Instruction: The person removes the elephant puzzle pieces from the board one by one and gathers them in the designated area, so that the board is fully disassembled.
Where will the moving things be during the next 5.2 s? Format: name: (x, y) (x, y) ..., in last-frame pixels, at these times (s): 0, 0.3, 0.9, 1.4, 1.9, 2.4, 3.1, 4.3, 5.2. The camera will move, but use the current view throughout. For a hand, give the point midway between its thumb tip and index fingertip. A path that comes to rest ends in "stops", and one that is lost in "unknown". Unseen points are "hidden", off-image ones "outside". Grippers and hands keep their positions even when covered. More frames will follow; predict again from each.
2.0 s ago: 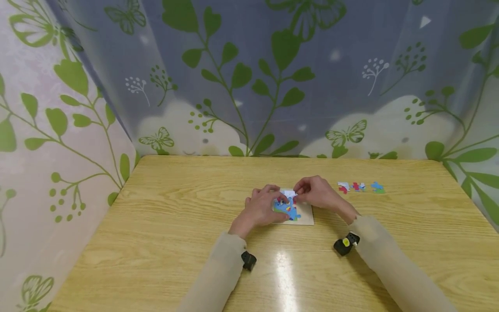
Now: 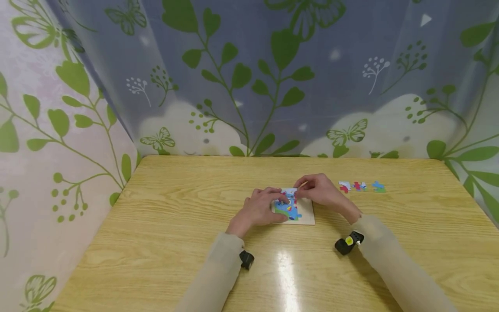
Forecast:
pale blue puzzle piece with red tabs: (290, 193) (296, 194) (317, 199) (330, 204) (339, 206) (345, 204) (346, 202) hidden (348, 202)
right hand: (293, 190) (299, 190) (319, 194) (332, 199) (341, 201) (345, 200) (345, 198) (330, 200) (301, 200)

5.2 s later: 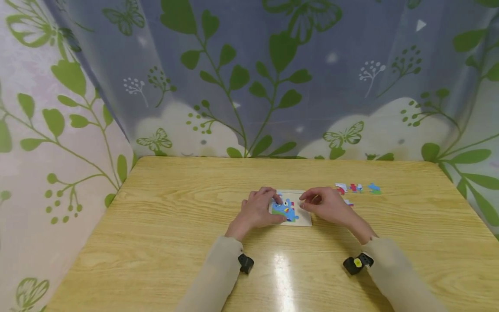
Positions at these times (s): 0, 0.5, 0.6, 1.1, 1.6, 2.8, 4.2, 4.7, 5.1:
blue puzzle piece with elephant eye: (287, 206) (287, 206) (287, 206) (287, 205) (287, 205) (286, 204) (315, 203) (335, 206) (349, 207)
right hand: (299, 201) (291, 202) (291, 203) (290, 205) (289, 205) (291, 202) (317, 200) (335, 202) (349, 203)

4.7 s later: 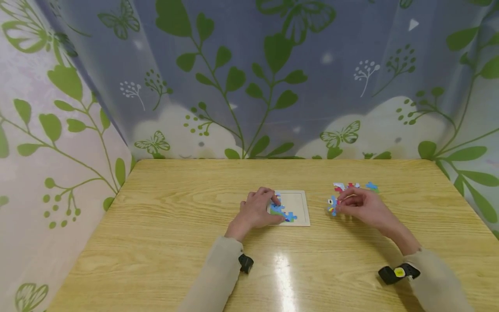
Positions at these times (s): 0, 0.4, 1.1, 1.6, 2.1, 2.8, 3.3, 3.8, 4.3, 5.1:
blue puzzle piece with elephant eye: (332, 205) (346, 206) (359, 205) (359, 204) (359, 204) hidden hidden (360, 203) stops
right hand: (333, 202) (346, 202) (358, 200) (357, 200) (357, 199) (347, 199) (330, 203) (315, 207) (301, 209) (291, 213)

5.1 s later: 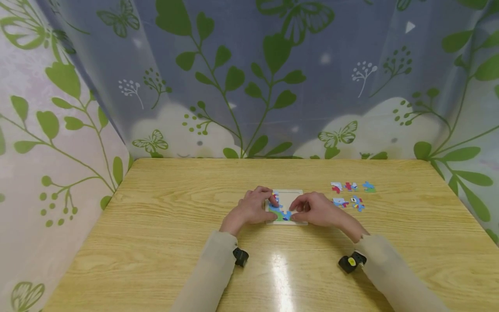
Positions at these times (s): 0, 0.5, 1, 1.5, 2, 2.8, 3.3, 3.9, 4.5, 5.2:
blue and green puzzle piece: (286, 216) (286, 215) (286, 215) (286, 215) (286, 215) (300, 210) (320, 210) (344, 208) (367, 206) (376, 205)
right hand: (289, 212) (288, 213) (289, 213) (289, 213) (289, 211) (304, 206) (323, 206) (345, 203) (368, 201) (376, 199)

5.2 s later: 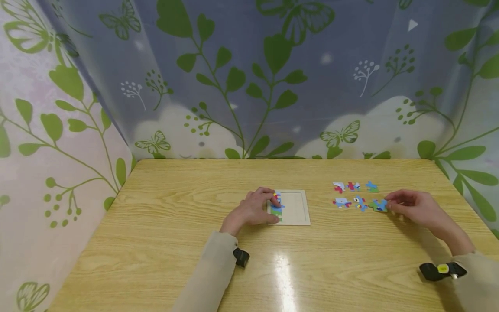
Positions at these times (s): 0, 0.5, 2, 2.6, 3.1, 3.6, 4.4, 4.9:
right hand: (379, 199) (377, 198) (331, 193) (301, 193) (287, 195) (281, 198) stops

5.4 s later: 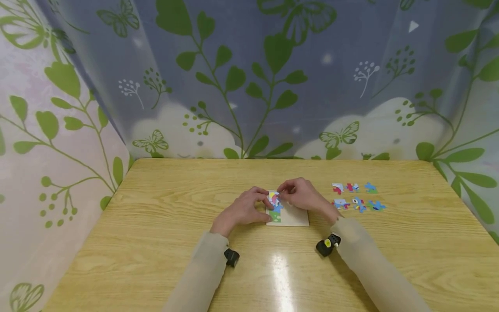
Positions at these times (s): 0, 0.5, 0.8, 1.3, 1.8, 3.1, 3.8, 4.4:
yellow and red puzzle piece: (274, 198) (274, 198) (276, 197) (290, 200) (304, 205) (344, 221) stops
right hand: (278, 193) (276, 191) (278, 190) (291, 193) (306, 198) (343, 213) (343, 213) (337, 210)

